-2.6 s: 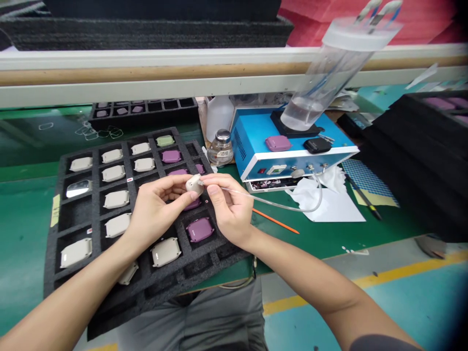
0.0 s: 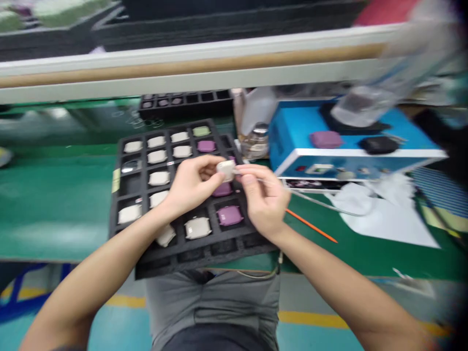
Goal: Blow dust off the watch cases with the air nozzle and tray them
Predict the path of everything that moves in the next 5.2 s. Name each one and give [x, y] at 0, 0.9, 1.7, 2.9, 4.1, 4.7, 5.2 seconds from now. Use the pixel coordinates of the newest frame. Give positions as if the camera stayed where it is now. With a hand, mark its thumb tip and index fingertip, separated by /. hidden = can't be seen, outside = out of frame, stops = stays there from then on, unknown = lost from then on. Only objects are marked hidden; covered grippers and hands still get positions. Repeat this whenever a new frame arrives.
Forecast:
cream watch case: [226, 171] [130, 184] stops
cream watch case: hidden [127, 169] [223, 163] [224, 167] [227, 163] stops
air nozzle with clear tube: [239, 173] [233, 183] [242, 169] stops
left hand: [229, 176]/[230, 165] [132, 173]/[136, 166] [228, 170]/[214, 165] [231, 175]/[217, 169] [233, 177]/[217, 168] stops
right hand: [244, 179]/[237, 177] [241, 185]/[236, 182] [251, 175]/[244, 170] [251, 173]/[245, 171] [250, 170]/[242, 168] stops

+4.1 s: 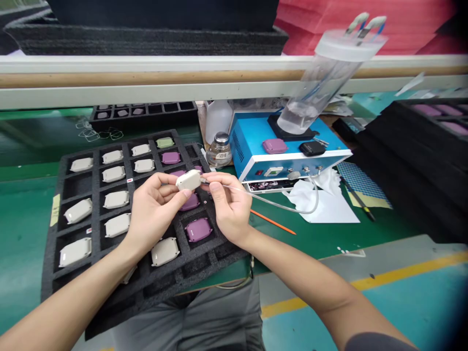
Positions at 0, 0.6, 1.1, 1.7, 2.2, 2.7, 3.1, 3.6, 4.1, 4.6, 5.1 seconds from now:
cream watch case: [78, 211] [78, 211] [78, 211] [78, 211] [78, 211] [78, 211] [78, 211] [74, 212] [68, 213] [62, 215] [178, 184]
cream watch case: [189, 180] [190, 182] [190, 182] [187, 182] [192, 193] [186, 195] [186, 196] [95, 196] [63, 213] [30, 213] [150, 180]
air nozzle with clear tube: [207, 181] [208, 182] [208, 182] [206, 181] [208, 188] [203, 194] [204, 190] [207, 194] [207, 197] [189, 180] [194, 181]
left hand: [197, 194]/[181, 185] [198, 196]/[182, 187] [199, 196]/[182, 188] [196, 192]/[181, 176] [202, 205]/[193, 185] [196, 206]/[192, 184] [194, 209]/[185, 196] [112, 211]/[95, 189] [90, 217]/[86, 210] [82, 214]/[72, 212] [183, 186]/[173, 183]
right hand: [213, 185]/[206, 182] [213, 184]/[205, 183] [213, 183]/[205, 183] [215, 184]/[207, 182] [200, 191]/[195, 190] [196, 198]/[192, 196] [194, 197]/[194, 200] [209, 194]/[209, 197] [209, 197]/[212, 202] [192, 172]/[190, 176] [187, 186]/[184, 191]

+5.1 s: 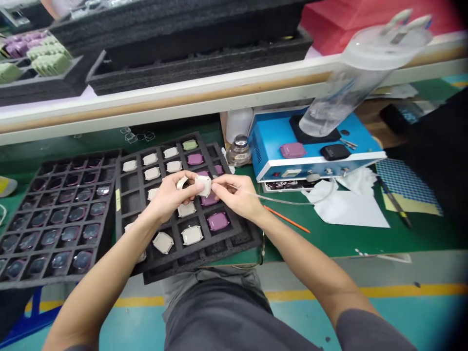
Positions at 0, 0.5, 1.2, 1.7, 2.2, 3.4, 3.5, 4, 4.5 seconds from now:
cream watch case: [203, 185] [204, 189] [189, 188] hidden hidden hidden hidden hidden hidden
cream watch case: [182, 182] [183, 184] [170, 179] [205, 182] [207, 184] [208, 179] stops
left hand: [207, 188]/[199, 183] [210, 192]/[202, 188] [193, 176]/[184, 181] [210, 172]/[208, 174] [212, 179]/[211, 181] [212, 183]/[209, 172] stops
right hand: [210, 187]/[208, 190] [210, 192]/[211, 194] [219, 185]/[221, 187] [215, 188]/[215, 191] [207, 194]/[214, 191] [226, 181]/[221, 176] stops

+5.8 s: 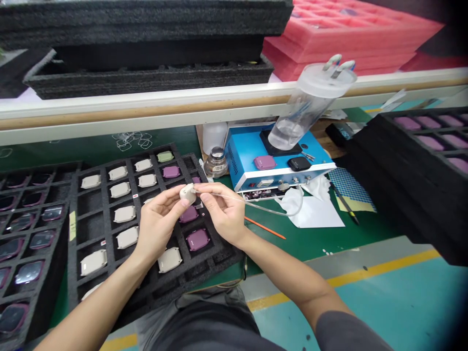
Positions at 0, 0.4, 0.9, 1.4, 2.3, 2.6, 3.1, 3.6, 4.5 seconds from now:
cream watch case: [188, 194] [188, 194] [188, 195] [188, 195] [182, 198] [181, 197] [179, 194] [171, 203] [193, 232]
air nozzle with clear tube: [200, 191] [200, 191] [200, 192] [200, 192] [200, 193] [199, 195] [200, 194] [208, 249] [208, 249]
left hand: [192, 199]/[189, 186] [192, 201]/[188, 187] [192, 201]/[188, 187] [192, 201]/[188, 187] [181, 194]/[183, 186] [180, 194]/[182, 187] [176, 192]/[178, 187] [168, 198]/[176, 190] [211, 242]/[204, 209]
right hand: [203, 195]/[197, 193] [203, 194]/[197, 194] [203, 195]/[196, 194] [202, 195]/[196, 194] [204, 196]/[199, 193] [204, 194]/[201, 192] [206, 190]/[204, 186] [223, 258]/[210, 250] [265, 262]/[255, 238]

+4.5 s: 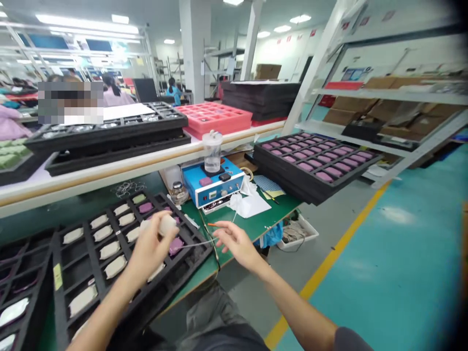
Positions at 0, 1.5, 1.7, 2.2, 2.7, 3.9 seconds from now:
cream watch case: [167, 226] [224, 123] [197, 209] [179, 231] [175, 237] [187, 239]
orange stick: [221, 225] [221, 225] [223, 227] [228, 230] [271, 217] [218, 213]
left hand: [178, 226]/[172, 213] [162, 251]/[155, 231] [203, 225]/[189, 204] [178, 231]/[181, 228] [172, 236]/[179, 228] [185, 238]/[192, 231]
right hand: [214, 234]/[211, 229] [224, 122]/[227, 127] [197, 211]/[198, 213] [235, 232]/[236, 229] [271, 226]/[271, 224] [202, 223]/[202, 224]

